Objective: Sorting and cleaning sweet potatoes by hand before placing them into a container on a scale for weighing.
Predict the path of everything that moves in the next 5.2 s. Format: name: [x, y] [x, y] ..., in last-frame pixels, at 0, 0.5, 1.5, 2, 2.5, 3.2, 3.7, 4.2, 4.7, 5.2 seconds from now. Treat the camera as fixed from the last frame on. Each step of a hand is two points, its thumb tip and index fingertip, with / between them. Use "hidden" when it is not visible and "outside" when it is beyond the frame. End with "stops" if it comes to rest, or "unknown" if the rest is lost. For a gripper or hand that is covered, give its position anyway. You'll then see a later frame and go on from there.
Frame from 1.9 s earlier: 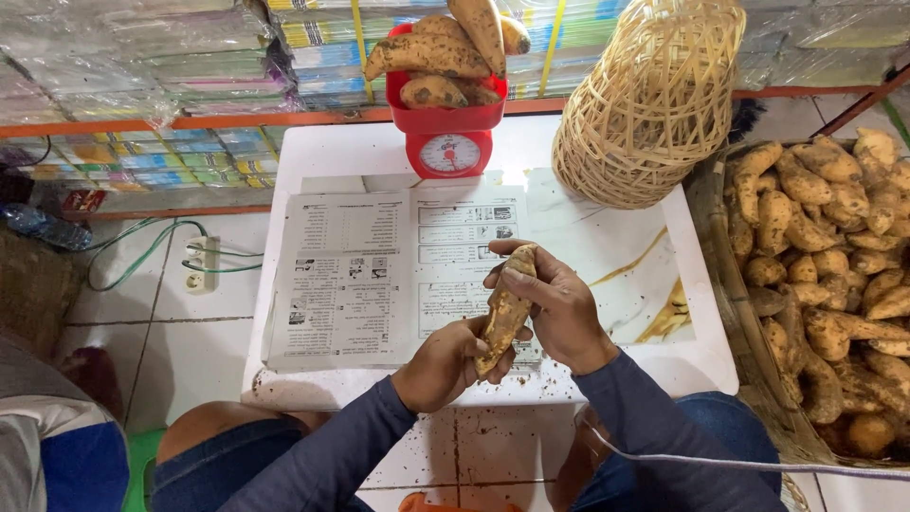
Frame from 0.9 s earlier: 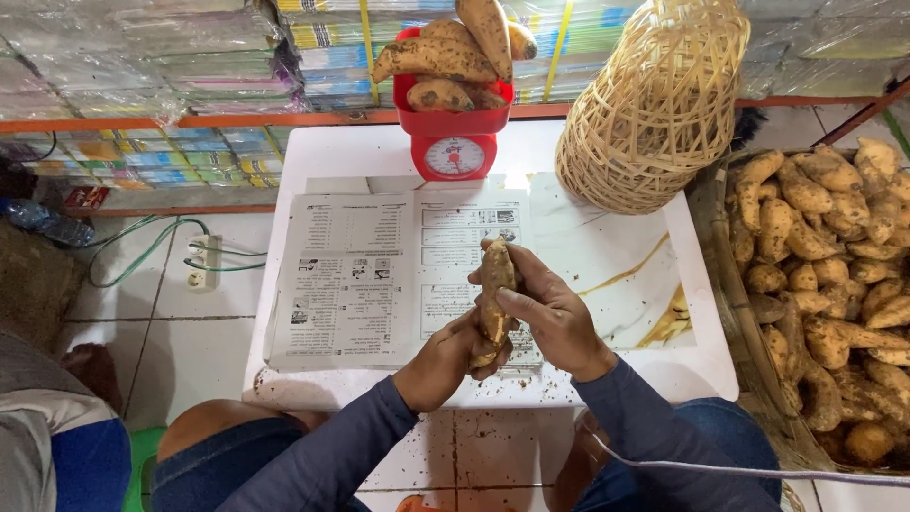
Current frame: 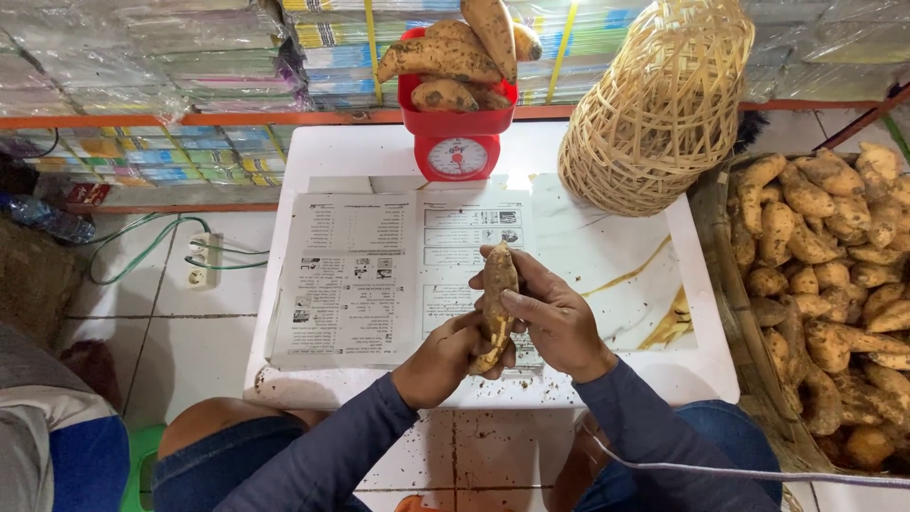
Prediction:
left hand: [491, 342]/[508, 344] [495, 339]/[515, 340] [487, 318]/[511, 293] [483, 301]/[509, 312] [478, 302]/[506, 313] [478, 303]/[507, 321] [476, 302]/[505, 325] [474, 300]/[499, 334] [492, 312]/[514, 359] [519, 322]/[516, 309]
right hand: [503, 292]/[484, 242] [511, 290]/[485, 244] [494, 326]/[473, 260] [516, 302]/[475, 267] [500, 316]/[479, 287] [510, 314]/[474, 278] [500, 322]/[472, 282] [513, 293]/[475, 272] [510, 278]/[503, 266] [506, 327]/[468, 265]

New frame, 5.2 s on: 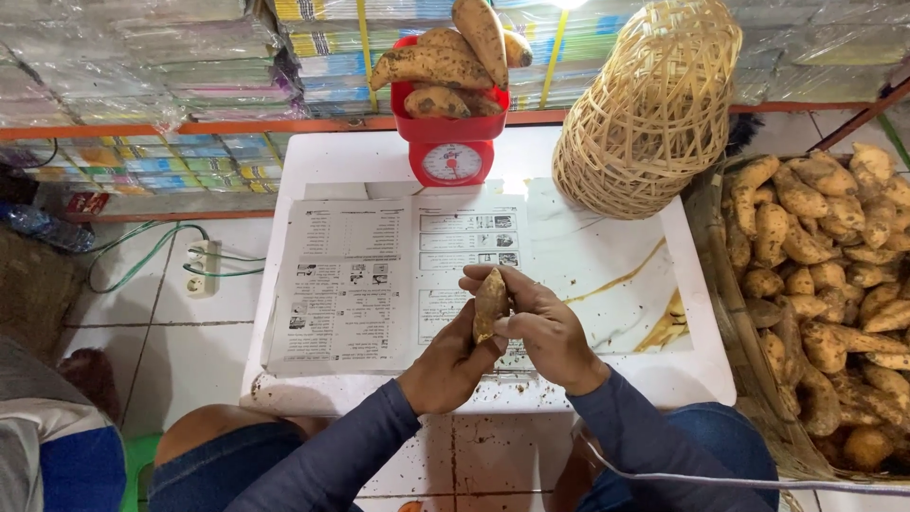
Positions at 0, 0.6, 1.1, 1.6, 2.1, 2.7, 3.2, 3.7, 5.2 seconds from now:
long dirt-covered sweet potato: [489, 307] [491, 310] [491, 312] [492, 308] [490, 316] [494, 328] stops
left hand: [513, 325]/[510, 312] [500, 336]/[503, 342] [504, 338]/[509, 335] [511, 327]/[517, 308] [490, 343]/[511, 334] [488, 353]/[512, 342] [487, 344]/[509, 323] [483, 345]/[508, 319] [477, 329]/[501, 289]
right hand: [500, 330]/[462, 269] [500, 310]/[467, 281] [503, 324]/[467, 291] [506, 322]/[469, 282] [500, 332]/[466, 295] [497, 319]/[463, 305] [506, 322]/[468, 297] [499, 324]/[468, 296] [491, 317]/[467, 301]

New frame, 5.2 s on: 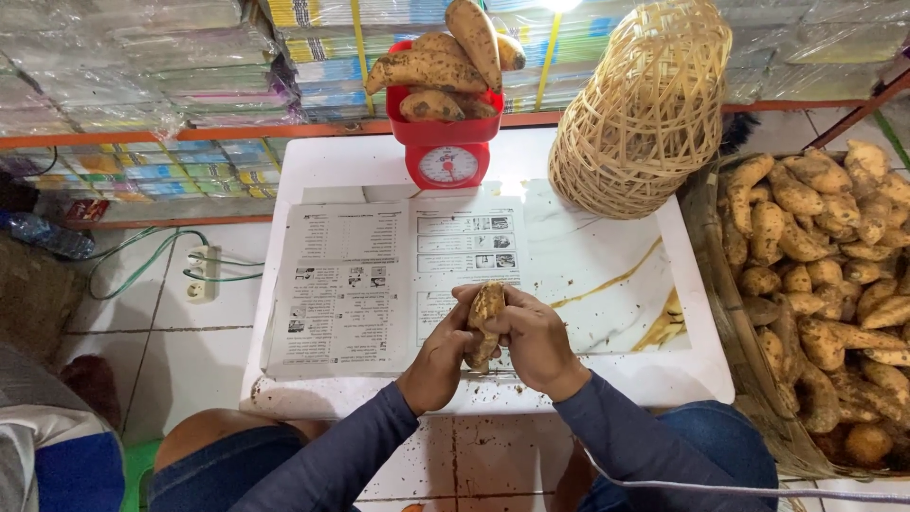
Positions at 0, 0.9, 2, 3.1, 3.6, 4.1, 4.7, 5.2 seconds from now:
left hand: [473, 329]/[497, 289] [473, 331]/[493, 288] [473, 332]/[490, 291] [474, 330]/[484, 288] [476, 344]/[499, 288] [491, 346]/[502, 308] [497, 337]/[499, 292] [497, 334]/[494, 296]
right hand: [487, 317]/[462, 301] [490, 310]/[454, 280] [486, 317]/[462, 307] [476, 322]/[461, 307] [473, 297]/[471, 296] [491, 291]/[462, 278] [489, 309]/[461, 282] [485, 320]/[460, 280]

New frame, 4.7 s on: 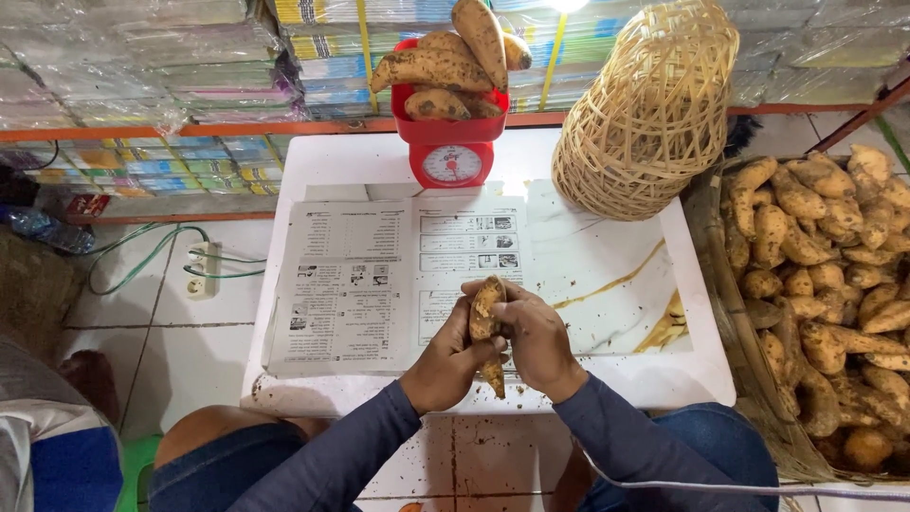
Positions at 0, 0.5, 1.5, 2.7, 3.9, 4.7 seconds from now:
right hand: [493, 309]/[465, 282] [488, 320]/[463, 280] [503, 300]/[481, 282] [489, 310]/[465, 295] [493, 318]/[467, 301] [503, 287]/[470, 295]

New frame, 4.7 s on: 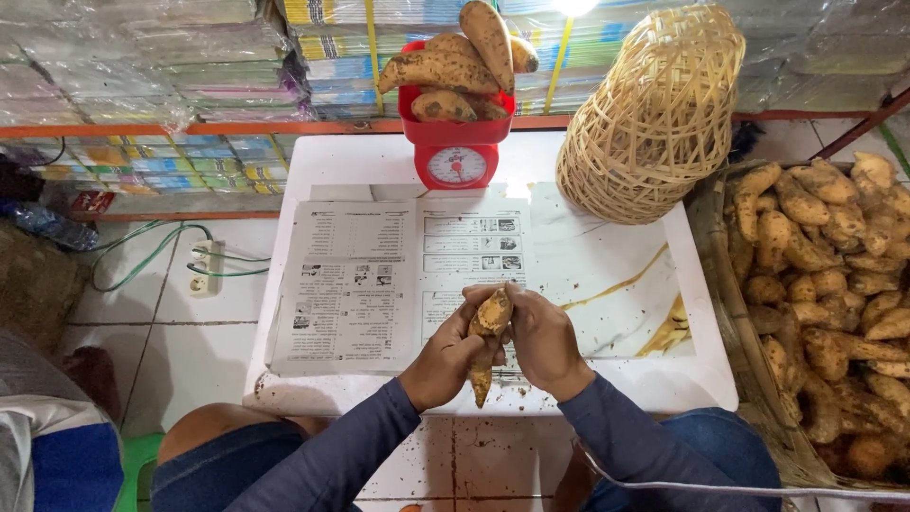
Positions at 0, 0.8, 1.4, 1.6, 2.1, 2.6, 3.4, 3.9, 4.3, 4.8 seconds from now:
long dirt-covered sweet potato: [486, 338] [484, 332] [505, 319] [507, 309] [504, 305] [474, 274] [455, 301] stops
left hand: [489, 337]/[510, 296] [496, 343]/[498, 291] [513, 350]/[520, 337] [501, 344]/[503, 334] [497, 340]/[501, 325] [468, 293]/[448, 256] [434, 264]/[435, 263] [442, 267]/[434, 246] [459, 274]/[453, 261] [455, 271]/[449, 262]
right hand: [506, 289]/[474, 296] [469, 311]/[467, 293] [525, 260]/[516, 278] [496, 289]/[505, 266] [493, 292]/[503, 274] [543, 254]/[510, 248] [493, 339]/[457, 298] [490, 321]/[457, 290] [485, 336]/[453, 301] [490, 332]/[455, 298]

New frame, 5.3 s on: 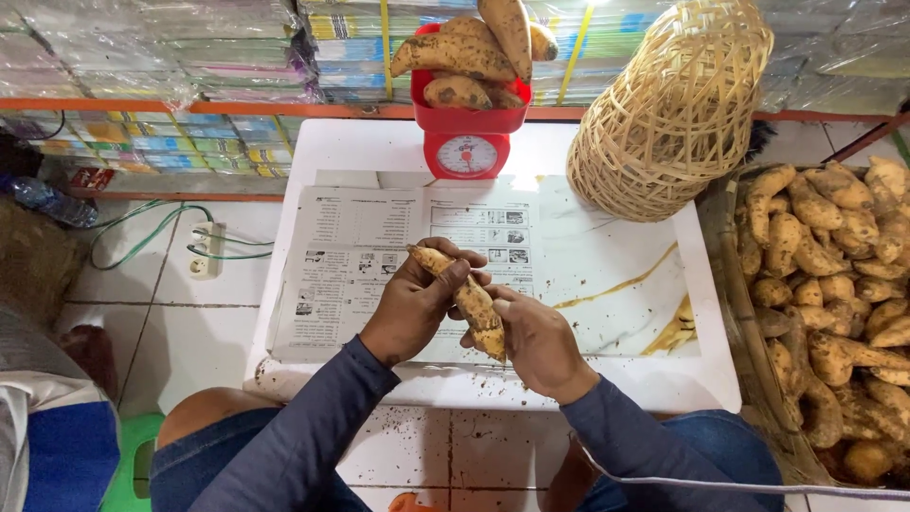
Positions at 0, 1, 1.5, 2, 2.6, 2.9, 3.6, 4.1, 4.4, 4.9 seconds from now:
long dirt-covered sweet potato: [471, 297] [473, 301] [468, 299] [463, 300] [462, 305] [467, 313] [460, 301] [478, 299] [478, 289] [503, 303]
left hand: [461, 261]/[456, 252] [480, 267]/[469, 261] [466, 266]/[456, 240] [457, 270]/[451, 244] [455, 278]/[452, 252] [468, 288]/[465, 254] [455, 280]/[450, 246] [460, 266]/[458, 249] [462, 253]/[460, 246] [481, 320]/[494, 306]
right hand: [498, 314]/[468, 288] [488, 341]/[459, 311] [491, 334]/[459, 298] [495, 343]/[459, 297] [489, 330]/[461, 303] [493, 311]/[463, 308] [473, 332]/[456, 298] [495, 288]/[464, 297] [489, 306]/[462, 277] [505, 329]/[516, 251]

